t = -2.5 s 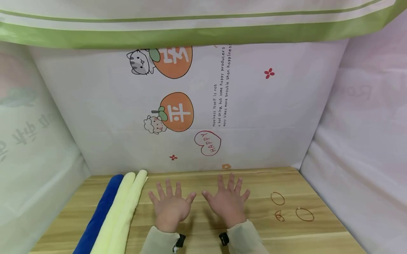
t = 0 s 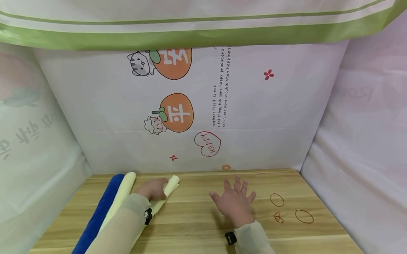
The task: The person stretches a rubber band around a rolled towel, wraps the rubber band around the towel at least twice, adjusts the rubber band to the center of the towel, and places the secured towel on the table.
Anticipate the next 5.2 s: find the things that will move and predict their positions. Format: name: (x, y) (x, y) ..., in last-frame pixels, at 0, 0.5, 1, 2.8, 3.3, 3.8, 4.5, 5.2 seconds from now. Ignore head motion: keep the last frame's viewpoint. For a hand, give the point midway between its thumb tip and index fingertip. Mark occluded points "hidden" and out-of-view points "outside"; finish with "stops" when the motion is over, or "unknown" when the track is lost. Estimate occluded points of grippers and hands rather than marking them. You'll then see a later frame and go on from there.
pale yellow rolled towel: (153, 210) (171, 209) (177, 211) (158, 224) (158, 225) (155, 225) (154, 229) (153, 230)
left hand: (170, 190) (188, 193) (197, 197) (208, 208) (206, 211) stops
right hand: (222, 186) (226, 187) (226, 188) (272, 201) (275, 203) (275, 203) (278, 201) (275, 200)

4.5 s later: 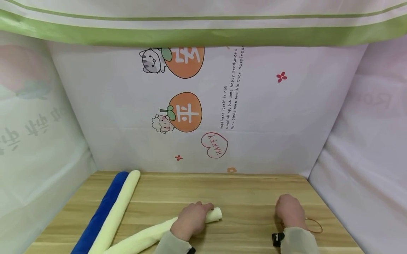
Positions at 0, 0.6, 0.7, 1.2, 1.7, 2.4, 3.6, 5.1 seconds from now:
pale yellow rolled towel: (163, 230) (163, 231) (163, 230) (163, 230) (163, 230) (163, 230) (162, 233) (168, 218)
orange-brown rubber band: hidden hidden hidden (264, 189) (266, 184) (265, 179) (250, 187) (223, 202)
left hand: (212, 214) (212, 215) (212, 214) (212, 214) (212, 214) (212, 214) (216, 217) (222, 205)
right hand: (286, 208) (282, 206) (280, 200) (271, 186) (275, 178) (273, 177) (250, 183) (221, 203)

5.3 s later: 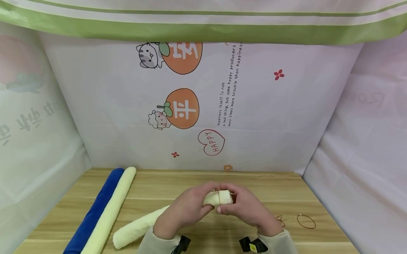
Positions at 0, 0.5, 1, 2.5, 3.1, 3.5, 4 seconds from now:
pale yellow rolled towel: (165, 214) (167, 212) (165, 210) (166, 200) (168, 201) stops
orange-brown rubber band: (219, 198) (219, 199) (214, 192) (205, 187) (205, 187) (204, 184) (205, 189)
left hand: (221, 200) (220, 197) (217, 190) (200, 172) (202, 174) (204, 175) (207, 176)
right hand: (218, 200) (218, 199) (218, 192) (219, 207) (219, 201) (215, 202) (206, 210)

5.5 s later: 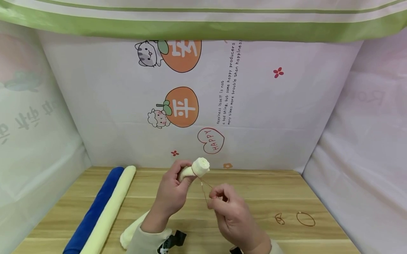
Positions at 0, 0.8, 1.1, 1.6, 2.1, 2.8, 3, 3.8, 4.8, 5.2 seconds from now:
pale yellow rolled towel: (167, 198) (181, 207) (182, 207) (180, 207) (180, 199) (191, 198) (194, 199) (186, 194) (185, 198) (188, 196)
orange-brown rubber band: (203, 186) (236, 181) (236, 180) (228, 179) (206, 192) (213, 201) (217, 189) (220, 197) (214, 189) (210, 187)
left hand: (200, 171) (220, 182) (221, 181) (218, 179) (206, 172) (196, 167) (200, 169) (217, 194) (219, 186) (210, 178)
right hand: (215, 204) (257, 175) (267, 177) (265, 184) (208, 214) (213, 205) (229, 183) (213, 197) (225, 194) (226, 185)

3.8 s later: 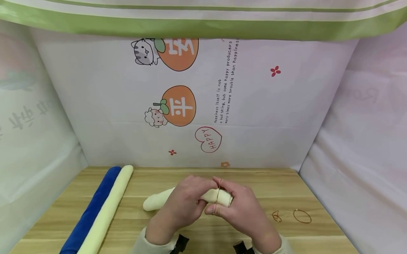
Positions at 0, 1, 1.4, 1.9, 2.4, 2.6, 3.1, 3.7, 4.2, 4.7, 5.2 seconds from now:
pale yellow rolled towel: (183, 193) (182, 197) (186, 195) (181, 206) (178, 208) (178, 210) (177, 216) (179, 217) (175, 220) (179, 221) (191, 221)
orange-brown rubber band: (218, 195) (212, 187) (208, 186) (212, 198) (216, 196) (219, 197) (216, 202) (217, 201) (213, 201) (215, 203) (219, 202)
left hand: (215, 193) (216, 185) (208, 177) (220, 192) (220, 197) (221, 196) (218, 201) (219, 197) (215, 198) (216, 199) (216, 202)
right hand: (211, 196) (222, 193) (224, 183) (220, 197) (224, 191) (226, 189) (224, 193) (226, 190) (219, 193) (222, 205) (233, 197)

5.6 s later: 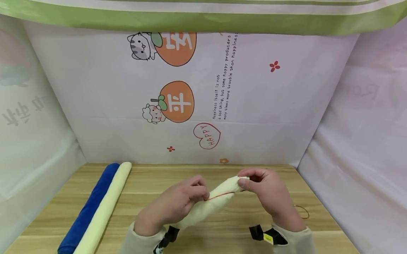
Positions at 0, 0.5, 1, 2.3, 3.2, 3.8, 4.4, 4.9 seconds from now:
pale yellow rolled towel: (192, 214) (188, 206) (187, 205) (191, 202) (196, 190) (194, 196) (189, 211) (186, 203)
orange-brown rubber band: (219, 195) (220, 191) (218, 191) (213, 194) (209, 189) (213, 191) (208, 207) (202, 196)
left hand: (210, 200) (223, 195) (222, 195) (216, 204) (215, 191) (220, 194) (208, 212) (207, 197)
right hand: (240, 180) (231, 180) (230, 187) (236, 178) (235, 181) (233, 177) (231, 180) (221, 181)

